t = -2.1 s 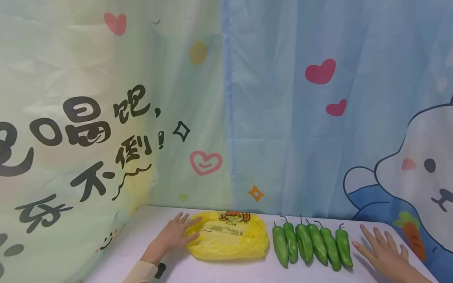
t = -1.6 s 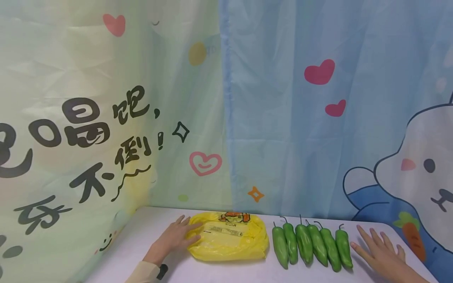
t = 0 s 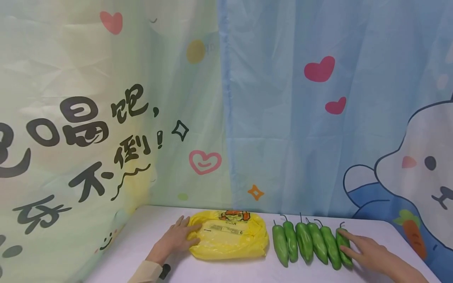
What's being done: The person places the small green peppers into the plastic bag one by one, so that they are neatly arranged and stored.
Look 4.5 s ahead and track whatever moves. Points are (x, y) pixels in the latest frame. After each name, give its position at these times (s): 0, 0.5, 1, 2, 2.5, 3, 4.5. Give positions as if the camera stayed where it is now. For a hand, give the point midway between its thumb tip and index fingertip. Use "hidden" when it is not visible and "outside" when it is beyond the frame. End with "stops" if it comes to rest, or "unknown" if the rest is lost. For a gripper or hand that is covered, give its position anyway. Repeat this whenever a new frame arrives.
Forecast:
small green pepper: (343, 245) (343, 245) (343, 246) (345, 244) (345, 243) (346, 241) (340, 235)

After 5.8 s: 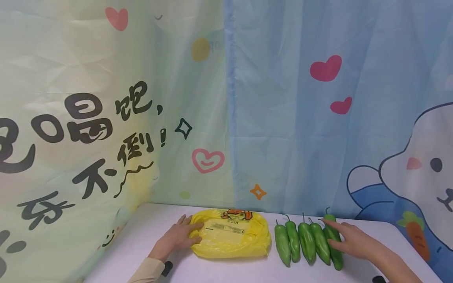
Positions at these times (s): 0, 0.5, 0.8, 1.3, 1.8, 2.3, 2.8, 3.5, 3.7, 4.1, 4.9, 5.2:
small green pepper: (333, 231) (328, 230) (325, 230) (321, 229) (317, 228) (313, 228) (308, 226) (299, 226) (296, 227) (291, 226) (282, 225) (278, 225)
right hand: (326, 229) (322, 228) (319, 227) (315, 226) (312, 225) (308, 226) (303, 225) (295, 225) (292, 226) (288, 225) (279, 225) (274, 225)

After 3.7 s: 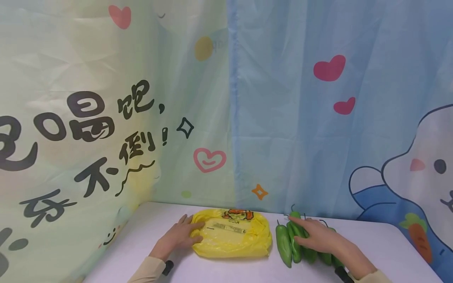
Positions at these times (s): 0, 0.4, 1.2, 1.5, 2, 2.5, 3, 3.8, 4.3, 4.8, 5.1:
small green pepper: (297, 227) (293, 227) (284, 226) (279, 225) (273, 225) (267, 223) (262, 221) (250, 223) (241, 224) (232, 227) (228, 229)
right hand: (293, 227) (289, 226) (280, 226) (275, 225) (270, 224) (264, 223) (258, 221) (246, 222) (238, 223) (230, 225) (226, 227)

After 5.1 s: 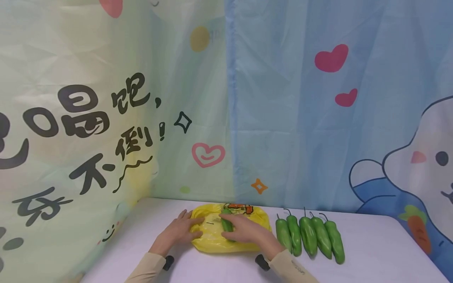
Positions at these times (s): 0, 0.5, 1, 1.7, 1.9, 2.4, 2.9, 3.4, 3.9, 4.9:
small green pepper: (228, 224) (221, 224) (216, 223) stops
right hand: (225, 222) (219, 222) (214, 220) (210, 219) (209, 218) (209, 218) (210, 218) (211, 216) (217, 215) (249, 214)

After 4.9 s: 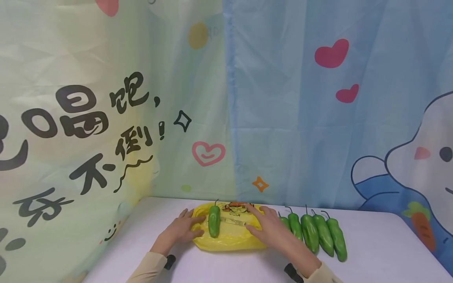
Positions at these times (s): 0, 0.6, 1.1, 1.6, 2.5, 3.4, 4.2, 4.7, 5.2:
right hand: (250, 213) (261, 214) (267, 217) (272, 218) (283, 223) (298, 224) (314, 225) (323, 226) (331, 229)

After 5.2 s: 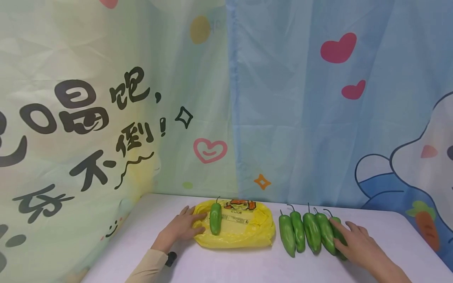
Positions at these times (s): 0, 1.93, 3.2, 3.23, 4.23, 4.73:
small green pepper: (340, 237) (344, 236) (343, 231) (343, 231) (338, 226) (333, 225)
right hand: (333, 228) (336, 231) (334, 227) (334, 227) (330, 223) (325, 222)

